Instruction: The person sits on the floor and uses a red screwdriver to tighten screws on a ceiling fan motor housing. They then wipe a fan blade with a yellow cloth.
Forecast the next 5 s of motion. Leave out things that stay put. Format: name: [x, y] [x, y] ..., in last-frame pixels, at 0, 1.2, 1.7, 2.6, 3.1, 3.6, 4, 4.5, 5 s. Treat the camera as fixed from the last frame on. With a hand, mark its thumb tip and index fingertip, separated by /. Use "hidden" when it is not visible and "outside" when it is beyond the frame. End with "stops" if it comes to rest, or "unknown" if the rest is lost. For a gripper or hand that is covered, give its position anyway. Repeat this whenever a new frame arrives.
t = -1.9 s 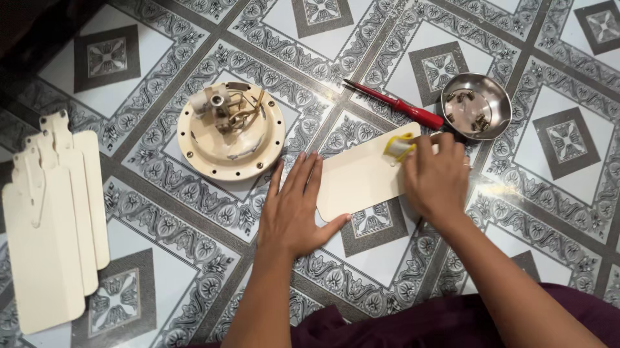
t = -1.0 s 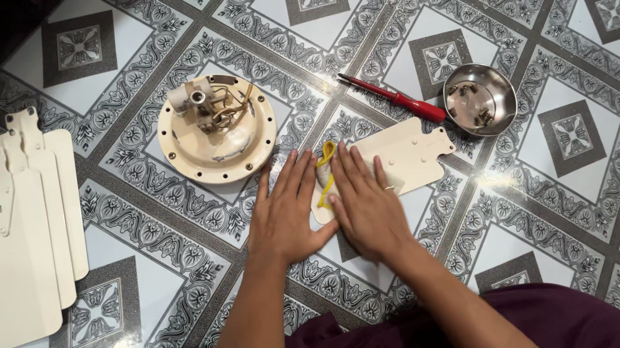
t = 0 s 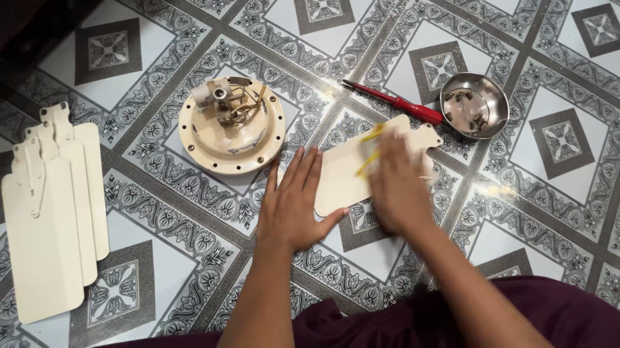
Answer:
cream fan blade: [369, 166] [366, 165] [366, 172] [359, 206] [312, 262] [325, 219] [270, 165] [302, 173] [304, 110]
yellow-edged white cloth: [373, 152] [350, 152] [426, 176] [426, 166] [322, 202] [422, 132] [285, 180] [354, 162] [384, 158]
left hand: [345, 211]/[315, 150] [341, 208]/[312, 146] [342, 216]/[313, 156] [312, 216]/[330, 188] [268, 227]/[282, 208] [245, 211]/[252, 188] [202, 218]/[200, 186] [287, 170]/[268, 148] [271, 123]/[249, 104]
right hand: [372, 168]/[384, 133] [350, 172]/[365, 136] [436, 181]/[436, 159] [435, 186]/[442, 156] [325, 194]/[340, 174] [449, 108]/[474, 98] [301, 167]/[324, 165] [355, 166]/[360, 140] [390, 131]/[379, 129]

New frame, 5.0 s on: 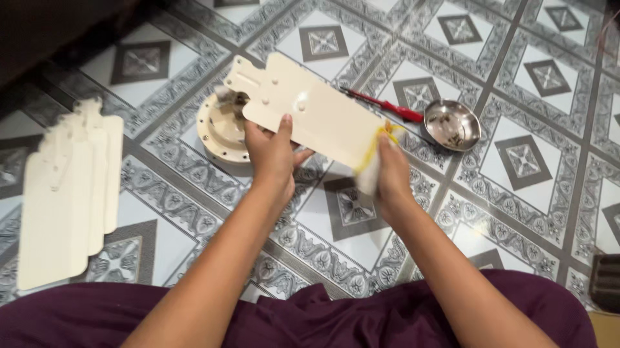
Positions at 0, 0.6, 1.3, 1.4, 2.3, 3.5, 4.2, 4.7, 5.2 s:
cream fan blade: [312, 114] [369, 146] [372, 152] [377, 154] [357, 155] [365, 164] [367, 169] [367, 169] [369, 161]
yellow-edged white cloth: [374, 159] [427, 141] [372, 136] [369, 131] [339, 153] [354, 162] [361, 170] [410, 173] [404, 164]
left hand: [288, 118]/[271, 105] [327, 122]/[325, 104] [323, 150]/[327, 124] [322, 152]/[324, 127] [311, 147]/[315, 125] [329, 205]/[320, 135] [336, 212]/[320, 144] [336, 213]/[318, 147] [345, 200]/[322, 137]
right hand: [379, 136]/[370, 136] [420, 124]/[413, 119] [343, 144]/[343, 118] [334, 153]/[329, 127] [346, 154]/[344, 136] [358, 161]/[353, 142] [363, 169]/[357, 152] [415, 179]/[409, 172] [408, 159]/[402, 146]

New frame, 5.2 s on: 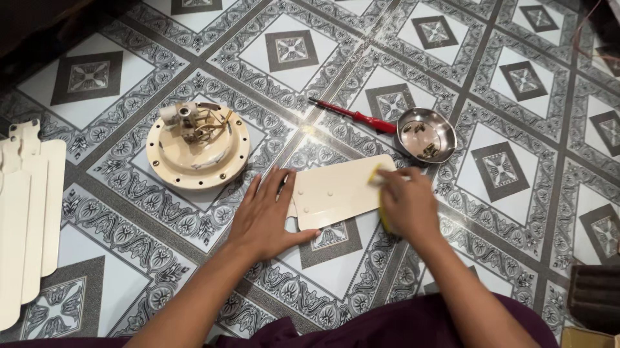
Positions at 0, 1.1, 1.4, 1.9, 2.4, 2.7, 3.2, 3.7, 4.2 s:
yellow-edged white cloth: [382, 191] [390, 187] [324, 200] [345, 197] [361, 201] [333, 216] [331, 183] [355, 191] [377, 185]
left hand: [318, 236]/[291, 167] [317, 232]/[294, 172] [318, 230]/[294, 171] [318, 233]/[294, 171] [316, 233]/[295, 172] [316, 229]/[294, 170] [313, 231]/[291, 172] [312, 231]/[290, 171] [309, 227]/[288, 167]
right hand: [385, 186]/[379, 171] [390, 170]/[384, 158] [336, 195]/[323, 185] [344, 182]/[339, 178] [358, 187]/[350, 175] [340, 197]/[332, 183] [337, 197]/[340, 192] [361, 205]/[353, 180] [370, 191]/[374, 165]

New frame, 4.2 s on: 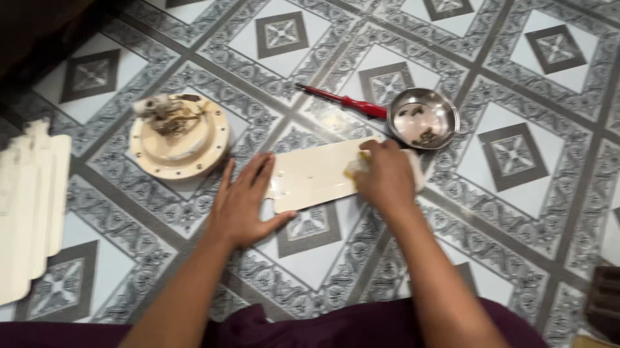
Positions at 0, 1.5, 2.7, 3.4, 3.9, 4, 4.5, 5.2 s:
cream fan blade: [325, 174] [318, 168] [335, 211] [328, 201] [322, 202] [326, 200] [326, 207] [334, 199]
yellow-edged white cloth: [366, 168] [314, 172] [342, 227] [319, 207] [369, 170] [323, 176] [342, 182] [334, 175]
left hand: [294, 215]/[269, 155] [294, 211]/[266, 152] [267, 229]/[238, 226] [263, 224]/[264, 189] [266, 230]/[258, 200] [266, 231]/[258, 202] [265, 235]/[262, 202] [270, 220]/[261, 191]
right hand: [358, 175]/[361, 147] [314, 175]/[324, 173] [336, 225]/[349, 218] [314, 210]/[334, 173] [349, 180]/[370, 156] [317, 201]/[327, 167] [339, 205]/[338, 169] [326, 188]/[340, 161]

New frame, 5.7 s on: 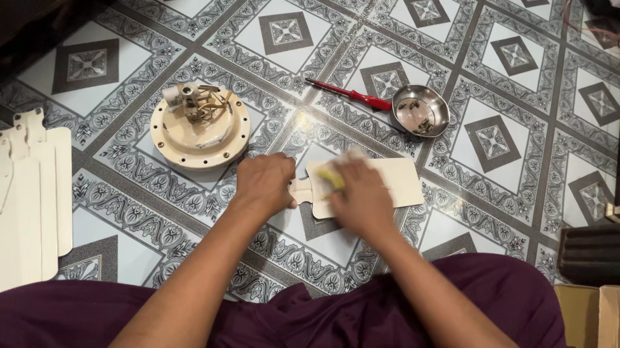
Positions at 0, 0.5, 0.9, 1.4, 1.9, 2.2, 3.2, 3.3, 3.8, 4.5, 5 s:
cream fan blade: [355, 188] [369, 190] [341, 179] [363, 137] [316, 65] [286, 117] [335, 164] [343, 165] [354, 178] [343, 180] [347, 177]
yellow-edged white cloth: [336, 173] [338, 162] [407, 169] [426, 157] [357, 134] [365, 143] [412, 171] [417, 171] [415, 163] [340, 179] [313, 171]
left hand: [294, 206]/[288, 179] [312, 191]/[303, 171] [282, 156]/[290, 142] [281, 152]/[281, 139] [325, 155]/[305, 130] [291, 137]/[282, 132] [299, 193]/[285, 132] [304, 212]/[278, 118] [318, 224]/[309, 151] [318, 216]/[299, 159] [318, 215]/[300, 159]
right hand: [338, 196]/[340, 165] [328, 177]/[343, 154] [408, 166]/[419, 167] [431, 150]/[439, 156] [344, 140]/[362, 110] [354, 154]/[362, 126] [400, 166]/[404, 163] [407, 165]/[408, 164] [413, 165]/[421, 158] [355, 187]/[340, 172] [320, 185]/[313, 168]

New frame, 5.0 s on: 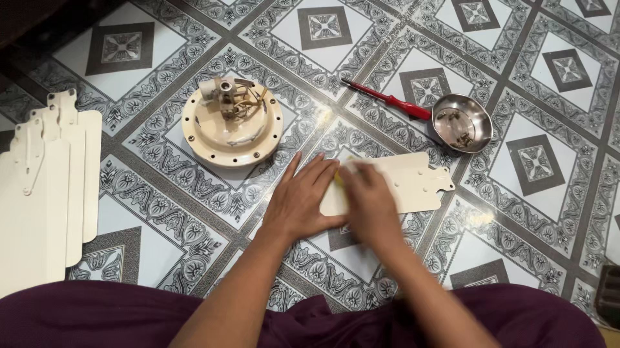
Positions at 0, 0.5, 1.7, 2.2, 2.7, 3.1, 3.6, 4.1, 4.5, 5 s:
cream fan blade: [382, 185] [382, 183] [380, 185] [380, 186] [377, 183] [379, 181] [382, 182] [387, 189] [375, 225] [387, 210]
yellow-edged white cloth: [345, 175] [338, 192] [449, 171] [448, 179] [455, 181] [392, 178] [352, 169] [471, 184] [447, 203] [340, 211]
left hand: [347, 222]/[333, 161] [349, 224]/[332, 162] [350, 221]/[330, 163] [351, 220]/[331, 161] [348, 220]/[329, 161] [349, 219]/[330, 159] [351, 217]/[333, 158] [339, 204]/[350, 172] [343, 252]/[349, 237] [342, 244]/[335, 183]
right hand: [351, 191]/[345, 172] [357, 214]/[340, 198] [445, 170]/[438, 158] [452, 177]/[451, 165] [448, 181]/[446, 166] [397, 174]/[397, 159] [367, 190]/[357, 178] [479, 187]/[484, 173] [454, 204]/[457, 190] [365, 230]/[356, 219]

